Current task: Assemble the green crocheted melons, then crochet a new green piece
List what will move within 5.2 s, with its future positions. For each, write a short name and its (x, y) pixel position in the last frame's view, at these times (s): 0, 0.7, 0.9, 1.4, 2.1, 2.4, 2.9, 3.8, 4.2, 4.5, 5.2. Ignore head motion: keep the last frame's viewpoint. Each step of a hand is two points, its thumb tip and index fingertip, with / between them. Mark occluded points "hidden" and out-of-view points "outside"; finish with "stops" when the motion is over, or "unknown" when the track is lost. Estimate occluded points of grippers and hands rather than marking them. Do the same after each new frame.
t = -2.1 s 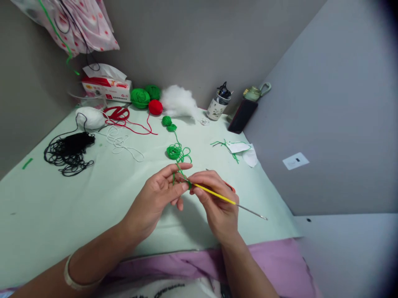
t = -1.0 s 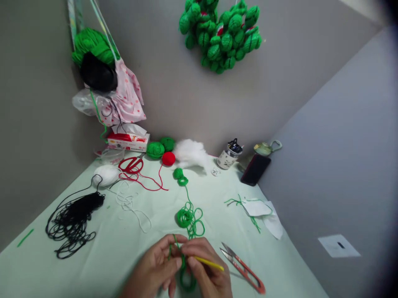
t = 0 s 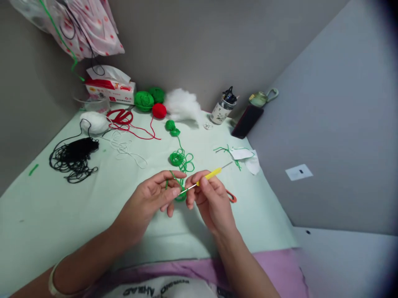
yellow-handled crochet hook: (210, 175) (243, 271) (247, 247) (240, 225) (243, 242) (218, 262) (229, 240) (243, 254) (230, 278) (224, 274) (234, 254)
small green crochet piece in progress: (182, 193) (195, 222) (193, 220) (189, 222) (188, 223) (188, 218) (191, 225) (189, 219) stops
left hand: (183, 186)/(185, 178) (200, 222)/(197, 197) (198, 220)/(196, 195) (191, 219)/(191, 195) (191, 223)/(191, 200) (194, 221)/(194, 198) (194, 222)/(197, 207) (192, 219)/(192, 206) (187, 221)/(192, 212) (186, 220)/(191, 214) (191, 221)/(193, 198)
right hand: (200, 176)/(192, 182) (212, 237)/(204, 238) (220, 233)/(209, 236) (222, 220)/(211, 227) (216, 230)/(207, 233) (194, 230)/(187, 228) (205, 227)/(196, 225) (215, 236)/(202, 237) (202, 245)/(189, 246) (199, 242)/(187, 247) (207, 231)/(201, 231)

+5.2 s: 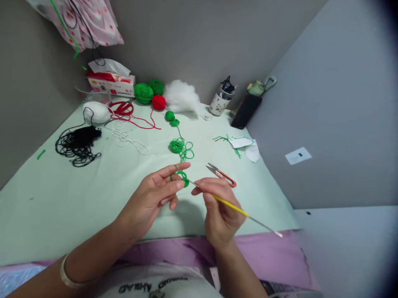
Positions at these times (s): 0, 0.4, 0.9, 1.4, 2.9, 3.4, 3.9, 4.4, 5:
yellow-handled crochet hook: (229, 204) (227, 189) (230, 180) (229, 193) (213, 219) (205, 221) (211, 217) (228, 188) (233, 181)
small green crochet piece in progress: (186, 182) (190, 188) (189, 186) (191, 185) (189, 183) (190, 181) (189, 187) (195, 188) (194, 190)
left hand: (189, 181)/(191, 166) (194, 187)/(197, 172) (196, 186)/(198, 169) (196, 186)/(196, 168) (197, 184)/(197, 166) (197, 184)/(196, 165) (196, 184)/(196, 167) (200, 189)/(201, 170) (198, 187)/(203, 174)
right hand: (204, 191)/(198, 185) (205, 183)/(199, 183) (219, 178)/(211, 180) (207, 185)/(198, 182) (197, 192)/(192, 186) (193, 194)/(190, 181) (198, 192)/(189, 185) (206, 184)/(200, 183) (222, 179)/(214, 182)

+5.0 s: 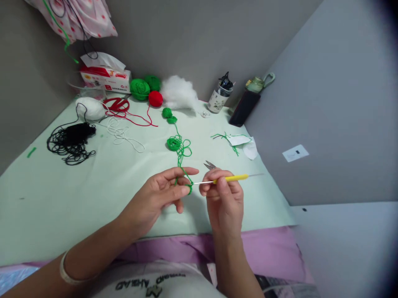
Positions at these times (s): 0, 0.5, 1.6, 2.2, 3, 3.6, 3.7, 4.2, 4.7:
yellow-handled crochet hook: (230, 179) (231, 180) (228, 224) (242, 194) (236, 186) (230, 180) (231, 179) (233, 187) (243, 197)
left hand: (193, 185)/(199, 172) (194, 186)/(196, 172) (187, 184)/(194, 172) (192, 184)/(193, 166) (191, 182)/(196, 172) (191, 188)/(201, 177) (195, 188)/(202, 176) (194, 186)/(197, 171) (192, 186)/(194, 173)
right hand: (219, 176)/(211, 180) (218, 177)/(208, 182) (199, 200)/(190, 193) (220, 187)/(211, 188) (218, 181)/(211, 181) (222, 178)/(213, 182) (221, 179)/(212, 183) (213, 181)/(206, 181) (218, 189)/(209, 189)

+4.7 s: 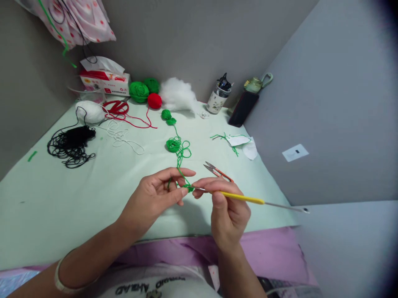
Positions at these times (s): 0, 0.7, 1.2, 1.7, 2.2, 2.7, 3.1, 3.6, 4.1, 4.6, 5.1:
yellow-handled crochet hook: (241, 198) (237, 210) (238, 210) (231, 179) (236, 215) (236, 191) (220, 207) (232, 185) (239, 202) (238, 206) (198, 228)
left hand: (190, 188)/(192, 175) (189, 187)/(194, 174) (189, 187)/(192, 173) (190, 187)/(194, 174) (190, 187)/(194, 175) (191, 184)/(192, 167) (191, 178)/(194, 168) (193, 184)/(195, 169) (192, 184)/(192, 169) (191, 184)/(191, 169) (195, 186)/(192, 163)
right hand: (216, 191)/(206, 190) (205, 196)/(196, 193) (209, 196)/(199, 194) (220, 177)/(210, 183) (204, 200)/(194, 195) (214, 186)/(204, 185) (199, 190)/(191, 184) (211, 181)/(203, 179) (212, 193)/(202, 188) (209, 194)/(199, 191) (190, 197)/(181, 190)

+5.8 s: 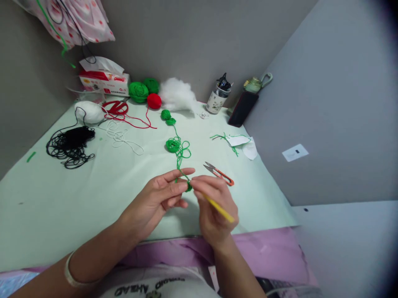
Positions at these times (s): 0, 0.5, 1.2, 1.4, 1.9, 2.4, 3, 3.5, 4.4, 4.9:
yellow-handled crochet hook: (219, 209) (229, 181) (198, 227) (239, 194) (233, 194) (228, 179) (234, 204) (236, 195) (225, 190) (230, 182)
small green crochet piece in progress: (188, 186) (190, 188) (189, 186) (186, 185) (184, 179) (189, 186) (187, 187) (183, 181) (189, 185) (188, 189)
right hand: (199, 192)/(192, 184) (214, 180)/(205, 181) (189, 197)/(179, 190) (215, 187)/(205, 185) (208, 185)/(199, 182) (214, 178)/(204, 180) (206, 193)/(197, 188) (210, 187)/(200, 183) (204, 183)/(196, 182) (215, 181)/(205, 182)

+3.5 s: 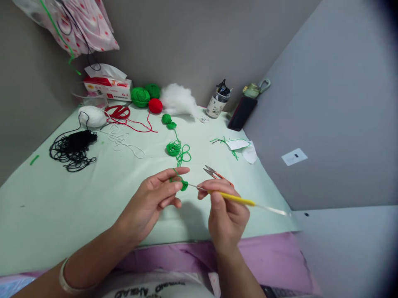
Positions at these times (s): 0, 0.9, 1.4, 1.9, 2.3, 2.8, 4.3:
yellow-handled crochet hook: (235, 199) (225, 194) (230, 186) (210, 233) (228, 198) (234, 191) (231, 194)
small green crochet piece in progress: (184, 185) (189, 189) (188, 193) (189, 189) (191, 194) (185, 185) (197, 192)
left hand: (188, 182)/(191, 171) (194, 188)/(192, 170) (190, 188)/(191, 173) (192, 189)/(189, 169) (194, 191)/(195, 175) (189, 183)/(191, 176) (199, 191)/(198, 178)
right hand: (210, 190)/(200, 187) (204, 187)/(196, 186) (215, 185)/(205, 186) (192, 203)/(184, 194) (206, 190)/(198, 189) (214, 186)/(207, 186) (211, 189)/(204, 186)

